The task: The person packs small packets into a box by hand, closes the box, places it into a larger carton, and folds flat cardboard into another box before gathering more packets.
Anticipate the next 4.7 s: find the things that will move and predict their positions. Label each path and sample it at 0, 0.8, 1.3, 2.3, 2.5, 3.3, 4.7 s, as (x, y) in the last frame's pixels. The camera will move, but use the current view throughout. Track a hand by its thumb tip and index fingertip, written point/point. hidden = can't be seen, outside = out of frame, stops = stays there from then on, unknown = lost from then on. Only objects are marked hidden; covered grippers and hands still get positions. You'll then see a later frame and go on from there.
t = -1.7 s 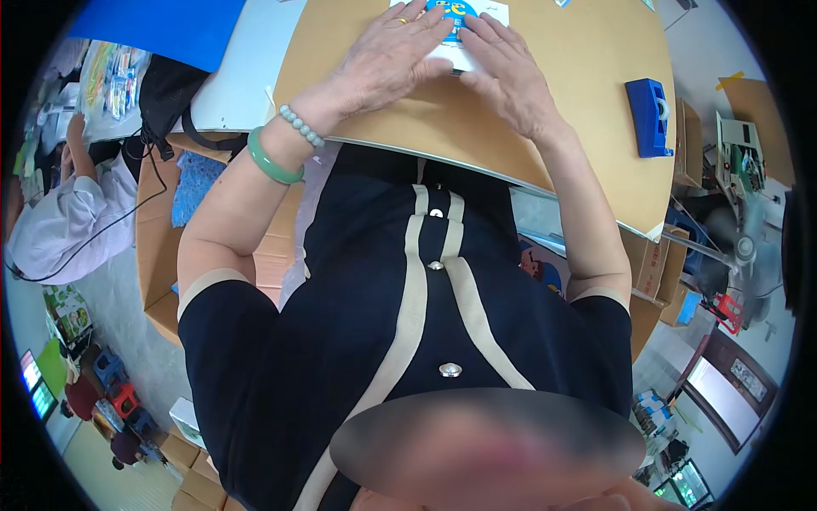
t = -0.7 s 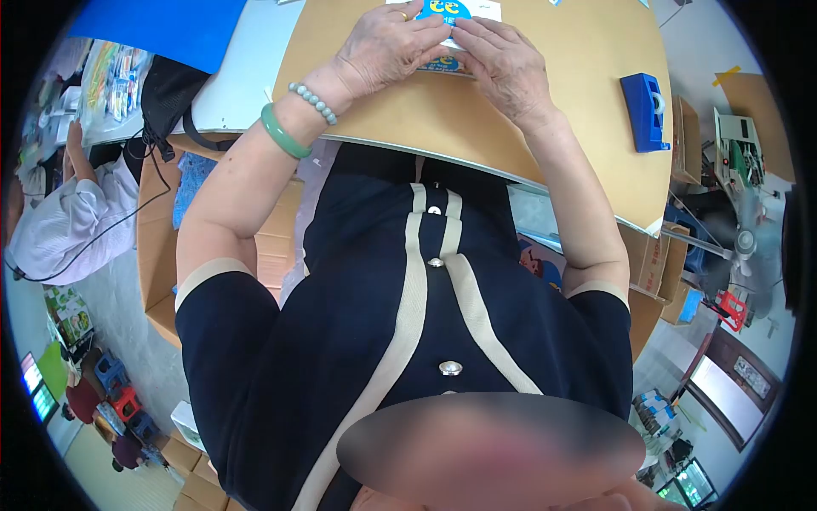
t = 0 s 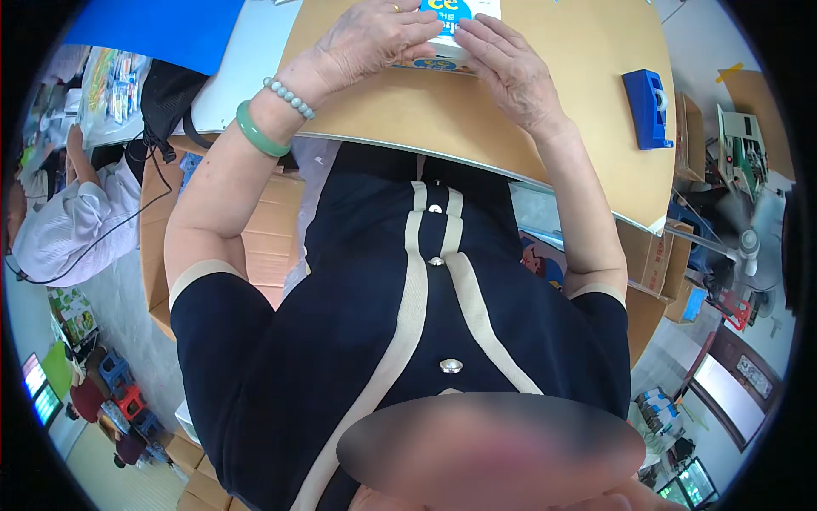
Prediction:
white and blue printed box: (443, 31) (437, 28) (454, 14) stops
left hand: (428, 49)/(432, 30) (391, 62)/(419, 37) (457, 50)/(462, 7) (462, 50)/(457, 9) unknown
right hand: (470, 57)/(459, 34) (464, 60)/(454, 36) (477, 54)/(467, 38) (664, 137)/(659, 133) (662, 133)/(659, 131) (647, 137)/(645, 137) (641, 143)/(638, 144)

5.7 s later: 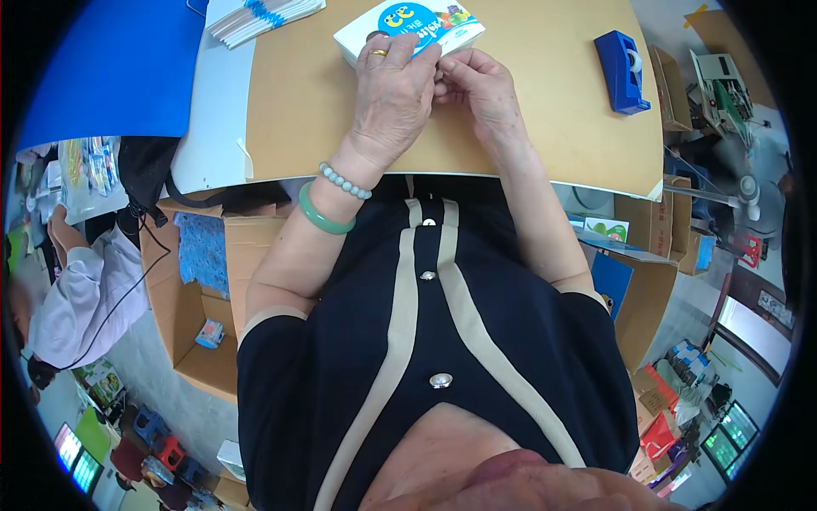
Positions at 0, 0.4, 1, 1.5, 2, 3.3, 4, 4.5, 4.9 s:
white and blue printed box: (408, 34) (418, 30) (402, 60) (493, 100) (651, 340) (581, 272) (589, 268) stops
left hand: (430, 72)/(434, 55) (447, 60)/(439, 64) (374, 84)/(363, 48) (440, 123)/(434, 62) (519, 153)/(535, 117) (511, 152)/(525, 115) (527, 162)/(543, 128) (558, 178)/(599, 152) (552, 171)/(595, 151)
right hand: (444, 55)/(448, 70) (472, 72)/(468, 56) (406, 98)/(419, 41) (502, 140)/(503, 75) (643, 338)/(658, 337) (587, 277)/(588, 281) (658, 273)/(656, 276) (652, 231)/(651, 233) (661, 214)/(660, 216)

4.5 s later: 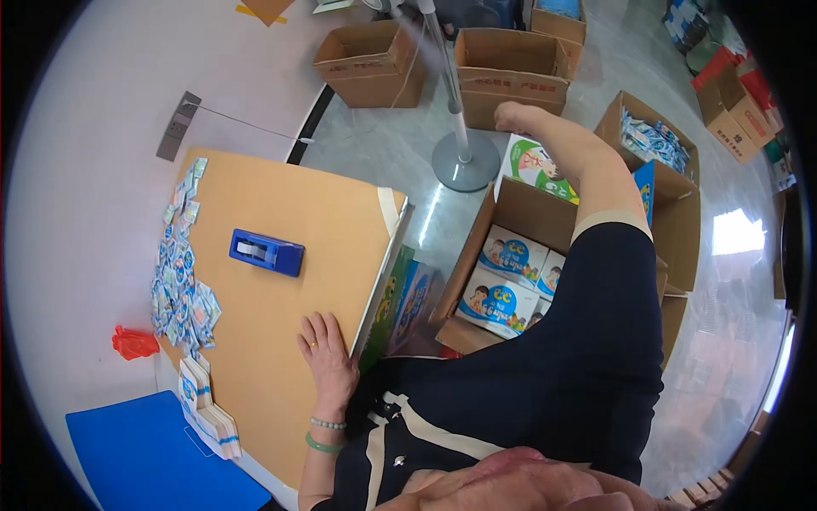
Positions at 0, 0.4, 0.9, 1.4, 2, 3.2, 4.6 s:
white pedestal fan: (447, 77) (447, 77) (453, 88) (450, 83) (448, 74) (444, 102) (444, 102)
left hand: (352, 352)/(325, 315) (347, 354)/(326, 316) (349, 356)/(326, 319) (350, 355)/(325, 319) (347, 358)/(327, 317) (340, 353)/(327, 316) outside
right hand: (501, 129)/(505, 129) (483, 106)/(488, 105) (450, 94)/(449, 81) (442, 95)/(445, 86) (447, 98)/(450, 93) (501, 138)/(495, 134) (366, 343)/(359, 321)

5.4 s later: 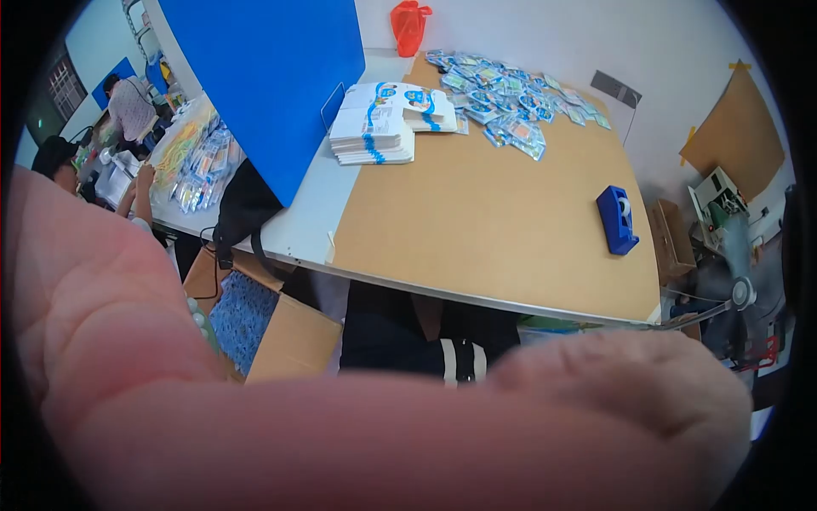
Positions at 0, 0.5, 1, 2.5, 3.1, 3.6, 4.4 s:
pile of small blue packets: (500, 102) (500, 102) (500, 102) (500, 102) (500, 102) (500, 102) (490, 119)
left hand: outside (461, 495)/(534, 499) (487, 475)/(562, 462) outside (499, 450)/(559, 409) (450, 90)/(435, 57) (457, 78)/(449, 74)
right hand: (467, 478)/(450, 437) (561, 477)/(560, 430) (630, 495)/(615, 468) unknown

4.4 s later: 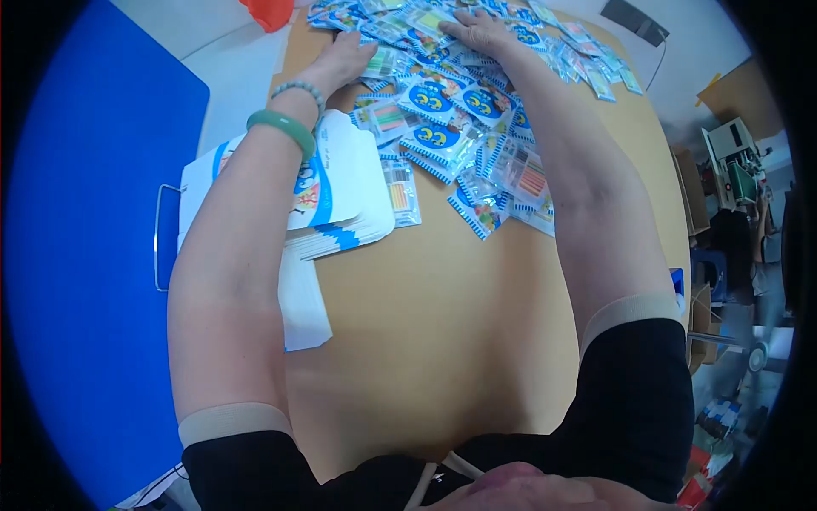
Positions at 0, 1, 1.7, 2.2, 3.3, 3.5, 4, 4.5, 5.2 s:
printed cardboard box blank: (262, 192) (262, 192) (262, 192) (262, 192) (262, 192) (262, 192) (215, 128) (212, 139) (243, 378)
pile of small blue packets: (447, 102) (473, 94) (469, 122) (472, 127) (465, 129) (449, 132) (548, 287) stops
left hand: (372, 44)/(359, 37) (401, 140)/(397, 110) (366, 171)/(365, 146) (356, 172)/(352, 152) (367, 165)/(357, 139) (372, 180)/(361, 165) (226, 207)/(200, 172) (214, 227)/(200, 212) (181, 407)/(165, 398)
right hand: (442, 25)/(457, 5) outside/(505, 2) (541, 32)/(543, 15) (496, 41)/(503, 43) (546, 61)/(542, 57) (524, 78)/(516, 67) (289, 99)/(265, 70) (284, 127)/(272, 113) (364, 444)/(330, 442)

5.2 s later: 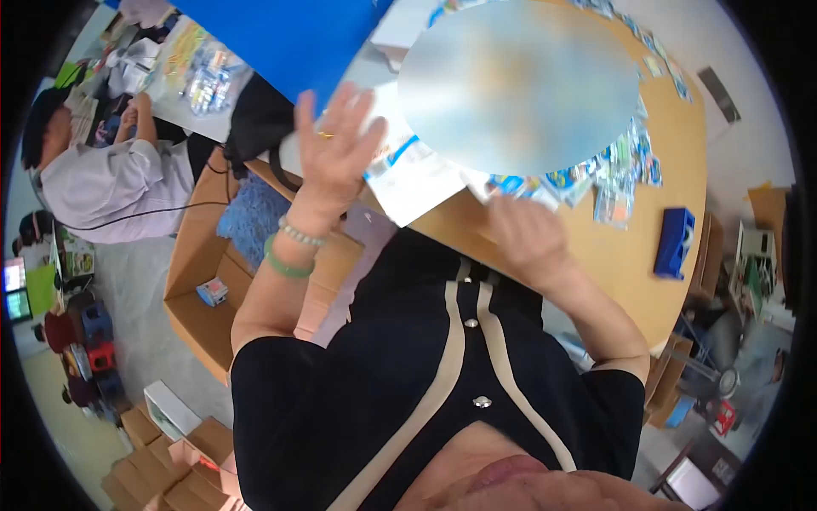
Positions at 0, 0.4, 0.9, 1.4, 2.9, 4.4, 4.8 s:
printed cardboard box blank: (415, 147) (421, 186) (463, 193) (439, 227) (522, 241) (448, 168) (408, 158)
left hand: (369, 131)/(379, 109) (355, 176)/(356, 168) (356, 272)/(360, 267) (423, 271)/(432, 254) (555, 241)/(561, 251) (423, 246)/(431, 235) (377, 221)/(382, 204)
right hand: (505, 217)/(496, 197) (485, 264)/(479, 245) (550, 272)/(571, 220) (502, 354)/(511, 344) (584, 320)/(571, 270) (496, 289)/(495, 255) (483, 273)/(490, 264)

